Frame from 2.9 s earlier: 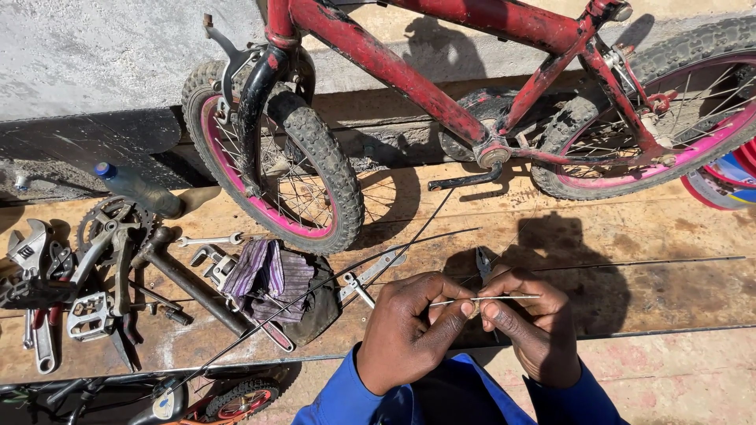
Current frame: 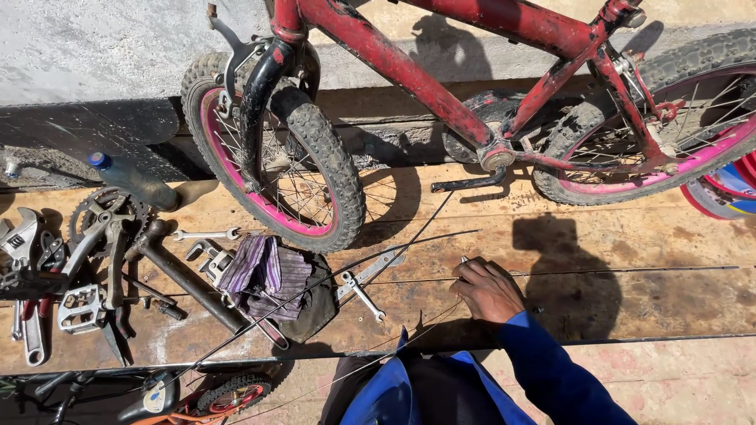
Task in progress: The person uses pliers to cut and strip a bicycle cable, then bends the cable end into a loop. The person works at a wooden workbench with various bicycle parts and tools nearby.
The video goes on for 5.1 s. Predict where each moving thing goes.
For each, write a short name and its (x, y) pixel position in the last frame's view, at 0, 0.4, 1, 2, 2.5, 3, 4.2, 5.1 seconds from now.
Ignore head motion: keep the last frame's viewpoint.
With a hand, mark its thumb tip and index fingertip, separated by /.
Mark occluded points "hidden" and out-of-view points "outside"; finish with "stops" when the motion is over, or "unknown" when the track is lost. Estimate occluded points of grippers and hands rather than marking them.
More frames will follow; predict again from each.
thin steel bicycle cable: (396, 340) (342, 312) (454, 298) (480, 349) (520, 363) (564, 392) (541, 320) (502, 318)
long black cable housing: (310, 290) (310, 290) (310, 290) (310, 290) (310, 290) (332, 276) (460, 304) (464, 331)
small metal cable ferrule: hidden hidden hidden hidden (545, 288) (570, 302) hidden hidden
right hand: (467, 296)/(455, 294) (580, 261)/(558, 227) (445, 316)/(445, 315) (491, 290)/(473, 281) (550, 296)/(552, 288) (586, 321)/(596, 310) (584, 334)/(565, 314) (525, 324)/(519, 309)

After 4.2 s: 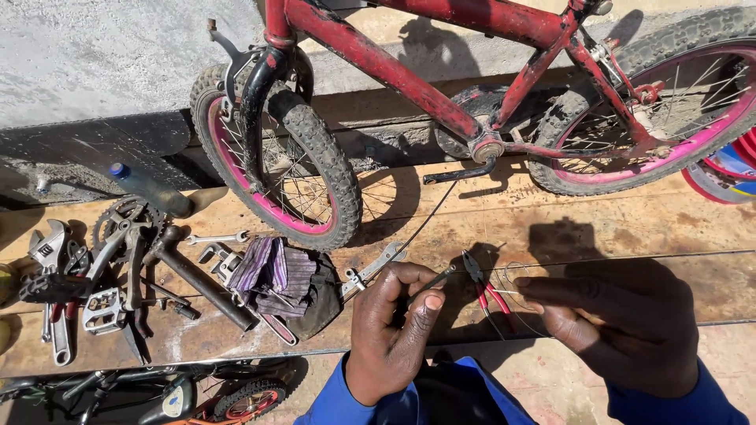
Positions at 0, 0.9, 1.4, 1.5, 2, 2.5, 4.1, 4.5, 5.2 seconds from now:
thin steel bicycle cable: (510, 292) (474, 293) (503, 273) (507, 268) (524, 267) (491, 264) (450, 189) (436, 185) (442, 181)
long black cable housing: (435, 281) (425, 295) (384, 252) (400, 244) (319, 227) (337, 250) stops
left hand: (435, 293)/(435, 288) (457, 294)/(453, 286) (386, 247)/(385, 189) (401, 228)/(411, 169) (426, 265)/(448, 247) (464, 264)/(476, 251) (443, 190)/(453, 187) (428, 188)/(439, 185) (440, 207)/(448, 193)
right hand: (551, 303)/(532, 284) (497, 297)/(489, 282) (512, 280)/(517, 267) (523, 278)/(524, 265) (544, 278)/(551, 267) (510, 282)/(509, 265) (218, 184)/(273, 236) (498, 318)/(499, 309) (480, 316)/(508, 295)

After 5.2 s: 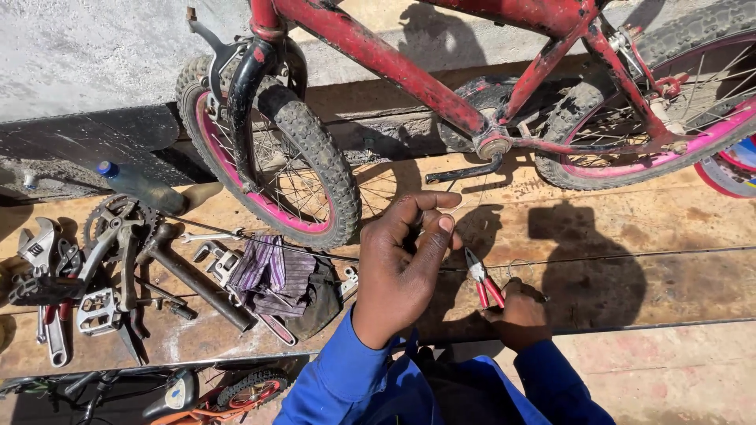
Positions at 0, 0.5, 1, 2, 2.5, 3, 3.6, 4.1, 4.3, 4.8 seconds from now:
red-handled pliers: (482, 280) (554, 272) (610, 331) (644, 245) (608, 225) (589, 239) (569, 328) (557, 340) stops
thin steel bicycle cable: (449, 189) (452, 243) (496, 290) (555, 321) (564, 306) (554, 306) (520, 283) (503, 291) (505, 291) (508, 296)
small metal cable ferrule: hidden hidden hidden (575, 322) (568, 335) (565, 334) hidden hidden hidden hidden
left hand: (447, 218)/(455, 202) (453, 248)/(457, 243) (502, 294)/(500, 290) (558, 335)/(549, 320) (552, 307)/(565, 317) (539, 309)/(555, 321) (499, 307)/(506, 296) (487, 312)/(498, 298) stops
right hand: (483, 313)/(511, 291) (546, 309)/(547, 306) (583, 392)/(584, 370) (605, 324)/(590, 309) (595, 293)/(571, 241) (587, 301)/(546, 269) (555, 383)/(535, 345) (542, 393)/(530, 359) (536, 387)/(527, 353) (535, 378)/(534, 368)

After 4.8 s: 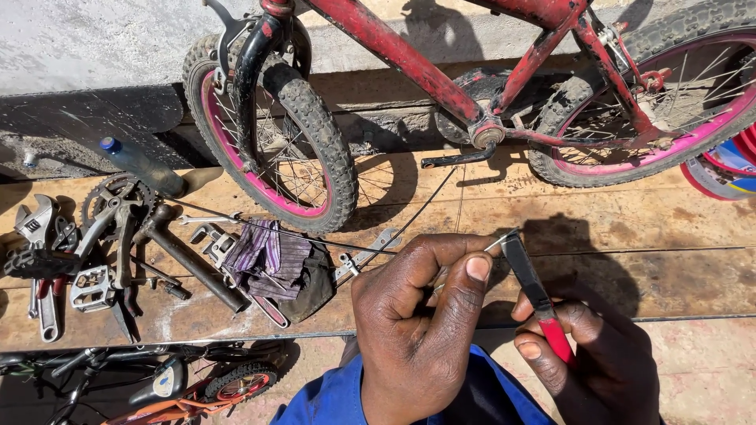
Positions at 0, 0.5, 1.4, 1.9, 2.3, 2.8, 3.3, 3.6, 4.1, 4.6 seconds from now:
red-handled pliers: (542, 309) (548, 307) (707, 280) (647, 317) (631, 309) (626, 322) (632, 324) (636, 330) (632, 315) (625, 280)
thin steel bicycle cable: (495, 243) (505, 259) (538, 270) (544, 269) (542, 266) (544, 268) (537, 282) (541, 301) (515, 276) (499, 283)
left hand: (477, 260)/(487, 252) (488, 266)/(500, 261) (525, 288)/(511, 290) (520, 290)/(512, 283) (508, 293)/(496, 306) (510, 295)/(500, 309) (513, 300)/(511, 294) (521, 311)/(512, 307) (495, 288)/(494, 286) (498, 290)/(498, 275)
right hand: (520, 338)/(519, 330) (521, 337)/(527, 333) (599, 270)/(624, 288) (565, 270)/(568, 265) (552, 265)/(559, 262) (553, 266)/(548, 260) (543, 277)/(535, 275) (547, 288)/(534, 290) (527, 288)/(544, 267) (534, 288)/(529, 276)

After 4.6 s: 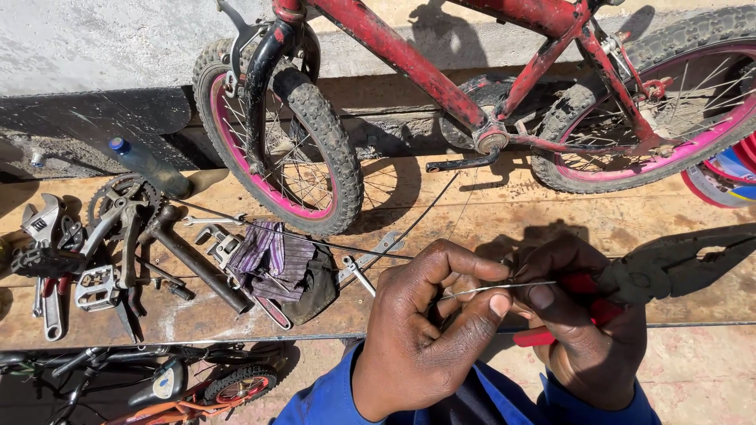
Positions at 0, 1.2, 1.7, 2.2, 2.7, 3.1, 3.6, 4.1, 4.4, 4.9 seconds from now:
red-handled pliers: (626, 283) (586, 267) (547, 263) (546, 258) (510, 285) (568, 288) (568, 265) (549, 293) (561, 302) (564, 268)
thin steel bicycle cable: (502, 286) (482, 259) (479, 262) (466, 261) (461, 250) (475, 263) (485, 303) (462, 266) (469, 267) (476, 299)
left hand: (502, 292)/(501, 277) (457, 260)/(469, 260) (465, 262)/(473, 260) (438, 261)/(450, 257) (434, 261)/(447, 255) (439, 270)/(454, 272) (437, 310)/(465, 301) (430, 277)/(437, 277) (437, 278)/(439, 284) (448, 306)/(454, 307)
right hand: (536, 291)/(531, 279) (516, 261)/(519, 256) (496, 265)/(495, 268) (500, 258)/(500, 260) (508, 250)/(494, 244) (503, 271)/(510, 266) (506, 288)/(513, 293) (499, 274)/(505, 279) (502, 277)/(503, 286) (511, 278)/(509, 278)

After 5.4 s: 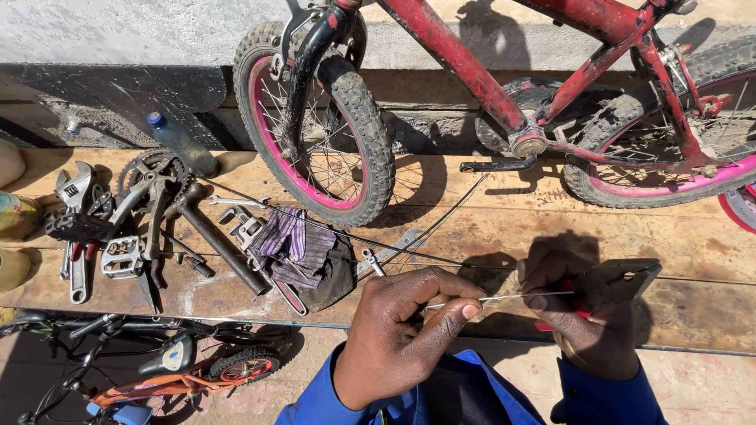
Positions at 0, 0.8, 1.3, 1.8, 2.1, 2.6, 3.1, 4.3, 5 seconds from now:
red-handled pliers: (591, 290) (608, 265) (580, 309) (569, 314) (567, 323) (566, 319) (587, 295) (577, 314) (572, 313)
thin steel bicycle cable: (502, 297) (520, 312) (498, 283) (509, 295) (509, 304) stops
left hand: (474, 302)/(478, 301) (495, 309)/(500, 315) (471, 289)/(480, 288) (493, 291)/(496, 297) (508, 309)/(499, 302) (501, 301)/(501, 302) (489, 299)/(486, 302) (485, 305)/(483, 310) (486, 305)/(479, 310)
right hand: (528, 303)/(531, 296) (548, 283)/(549, 278) (526, 294)/(544, 304) (527, 295)/(535, 304) (528, 308)/(531, 311) (527, 305)/(530, 303) (569, 314)/(561, 295) (612, 335)/(569, 290) (617, 331)/(568, 287)

